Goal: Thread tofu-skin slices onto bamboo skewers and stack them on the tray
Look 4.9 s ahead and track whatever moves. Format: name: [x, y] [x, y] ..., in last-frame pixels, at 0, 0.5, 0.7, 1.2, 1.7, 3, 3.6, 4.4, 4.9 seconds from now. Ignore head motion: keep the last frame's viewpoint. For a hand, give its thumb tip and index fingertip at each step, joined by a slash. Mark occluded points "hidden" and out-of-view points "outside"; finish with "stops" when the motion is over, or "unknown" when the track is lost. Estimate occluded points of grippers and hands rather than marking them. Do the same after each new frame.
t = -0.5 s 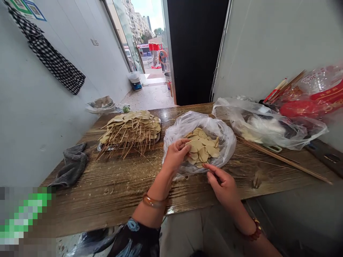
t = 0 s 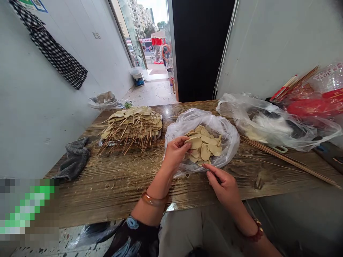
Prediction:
thin bamboo skewer: [200, 158] [200, 157] [201, 157] [202, 158] [202, 159] [208, 158] [206, 158] [214, 154] [212, 154]
oval tofu-skin slice: [193, 140] [194, 142] [196, 145] [198, 145] [198, 145] [208, 155] [203, 153] [214, 153] [212, 154]
left hand: [194, 143]/[192, 141] [195, 146]/[194, 143] [198, 148]/[197, 145] [197, 147]/[195, 143] [196, 145]/[196, 145] [207, 157]/[207, 159] [202, 151]/[199, 159] [188, 144]/[188, 140] [188, 148]/[191, 148]
right hand: [208, 173]/[202, 165] [208, 171]/[202, 164] [208, 170]/[202, 163] [208, 172]/[203, 165] [208, 173]/[203, 167] [211, 171]/[208, 170] [210, 174]/[208, 169] [217, 168]/[213, 164] [215, 170]/[211, 165]

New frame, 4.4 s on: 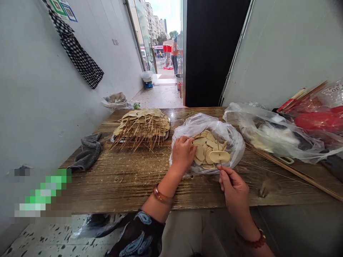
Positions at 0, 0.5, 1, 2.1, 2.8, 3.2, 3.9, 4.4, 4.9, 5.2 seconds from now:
thin bamboo skewer: [220, 157] [217, 157] [214, 156] [202, 157] [203, 158] [202, 159] [204, 159] [208, 158] [208, 156] [204, 159]
oval tofu-skin slice: [220, 156] [217, 158] [214, 158] [205, 162] [206, 163] [204, 164] [206, 163] [208, 162] [209, 162] [205, 159]
oval tofu-skin slice: hidden hidden [197, 143] [195, 141] [198, 144] [197, 146] [199, 144] [203, 149] [205, 152] [200, 150]
left hand: [195, 146]/[195, 142] [195, 150]/[197, 150] [193, 141]/[189, 141] [194, 145]/[192, 143] [195, 144]/[193, 141] [195, 143]/[192, 144] [198, 146]/[195, 146] [205, 153]/[202, 152] [207, 152]/[210, 152] [200, 146]/[203, 145]
right hand: [221, 171]/[217, 167] [220, 172]/[216, 168] [218, 173]/[214, 169] [210, 175]/[205, 172] stops

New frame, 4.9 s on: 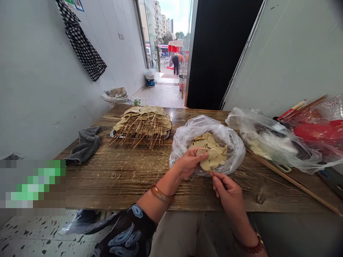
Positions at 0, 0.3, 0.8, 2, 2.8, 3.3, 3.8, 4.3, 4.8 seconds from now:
thin bamboo skewer: [208, 158] [205, 161] [209, 158] [224, 156] [203, 158] [199, 159] stops
oval tofu-skin slice: [210, 164] [206, 161] [210, 162] [224, 165] [207, 171] [204, 173] stops
oval tofu-skin slice: [207, 154] [202, 152] [207, 153] [224, 157] [204, 163] [201, 165] stops
left hand: [210, 154]/[212, 154] [204, 148]/[206, 147] [209, 152]/[213, 154] [195, 152]/[197, 149] [190, 140]/[186, 139] [188, 140]/[185, 137] [194, 143]/[192, 141] [191, 142]/[187, 140] [191, 142]/[187, 142]
right hand: [213, 178]/[209, 174] [211, 177]/[206, 175] [214, 177]/[209, 175] [226, 175]/[221, 172] [211, 180]/[207, 179] [208, 180]/[204, 182] stops

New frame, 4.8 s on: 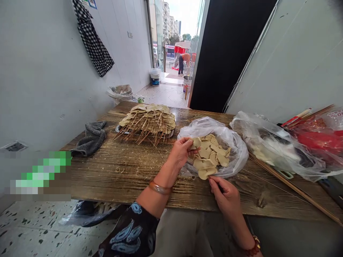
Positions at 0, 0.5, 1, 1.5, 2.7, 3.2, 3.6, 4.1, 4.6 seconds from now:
thin bamboo skewer: [203, 160] [204, 160] [209, 159] [208, 159] [211, 158] [218, 156] [225, 154] [233, 153] [231, 153]
oval tofu-skin slice: [207, 172] [209, 171] [211, 170] [211, 170] [213, 167] [219, 166] [225, 166] [232, 165] [230, 165]
oval tofu-skin slice: [205, 164] [206, 163] [209, 162] [209, 161] [211, 159] [218, 158] [225, 157] [233, 156] [231, 156]
oval tofu-skin slice: [198, 143] [202, 144] [208, 148] [207, 147] [210, 147] [219, 147] [226, 147] [235, 146] [233, 146]
left hand: [196, 141]/[192, 141] [199, 143]/[195, 141] [206, 149]/[202, 147] [208, 149]/[211, 148] [212, 149]/[211, 148] [194, 135]/[192, 136] [200, 157]/[202, 156] [193, 148]/[190, 148] [200, 147]/[195, 144]
right hand: [212, 181]/[207, 181] [212, 179]/[207, 180] [214, 178]/[209, 178] [214, 178]/[209, 177] [218, 176]/[211, 174] unknown

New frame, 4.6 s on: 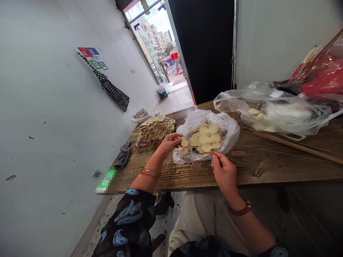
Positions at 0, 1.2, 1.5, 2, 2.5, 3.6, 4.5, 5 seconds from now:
thin bamboo skewer: [210, 136] [236, 136] [234, 137] [221, 141] [205, 152] stops
oval tofu-skin slice: [211, 146] [238, 147] [237, 148] [226, 152] [210, 161] stops
oval tofu-skin slice: [210, 138] [236, 139] [235, 139] [223, 144] [206, 154] stops
oval tofu-skin slice: [209, 130] [235, 129] [233, 129] [219, 135] [201, 146] stops
small round tofu-skin slice: [184, 143] [188, 139] [186, 143] [185, 137] [190, 131] [189, 134] stops
left hand: [184, 140]/[183, 138] [188, 141]/[191, 140] [184, 147]/[188, 146] [185, 136]/[183, 136] [189, 131]/[187, 132] [190, 136]/[189, 135] stops
right hand: [214, 156]/[210, 153] [239, 157]/[235, 155] [238, 158]/[235, 155] [229, 162]/[225, 160] [215, 169]/[212, 169] stops

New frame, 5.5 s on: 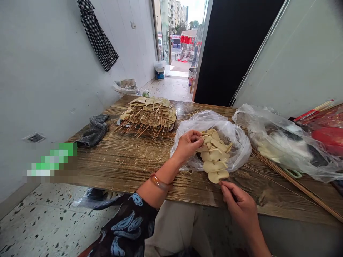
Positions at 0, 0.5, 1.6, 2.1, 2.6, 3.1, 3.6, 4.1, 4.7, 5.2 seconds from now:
thin bamboo skewer: [214, 163] [215, 162] [223, 163] [237, 160] [235, 159] [231, 159] stops
oval tofu-skin slice: [218, 176] [218, 175] [226, 176] [237, 172] [235, 172] [232, 172] stops
oval tofu-skin slice: [215, 166] [215, 166] [224, 166] [237, 163] [235, 162] [231, 162] stops
oval tofu-skin slice: [212, 156] [212, 155] [221, 156] [236, 152] [234, 151] [230, 151] stops
small round tofu-skin slice: [206, 138] [205, 137] [182, 126] hidden hidden hidden hidden hidden hidden hidden
left hand: [205, 141]/[202, 137] [204, 144]/[204, 136] [178, 126]/[179, 124] [197, 143]/[199, 140] [197, 136]/[192, 137] [191, 135]/[192, 129] [195, 147]/[192, 148] [195, 138]/[195, 143] [190, 136]/[192, 132] [196, 147]/[197, 146]
right hand: [223, 188]/[218, 185] [223, 187]/[218, 185] [229, 188]/[224, 184] [237, 184]/[233, 179] [236, 184]/[231, 181] [234, 185]/[228, 181] stops

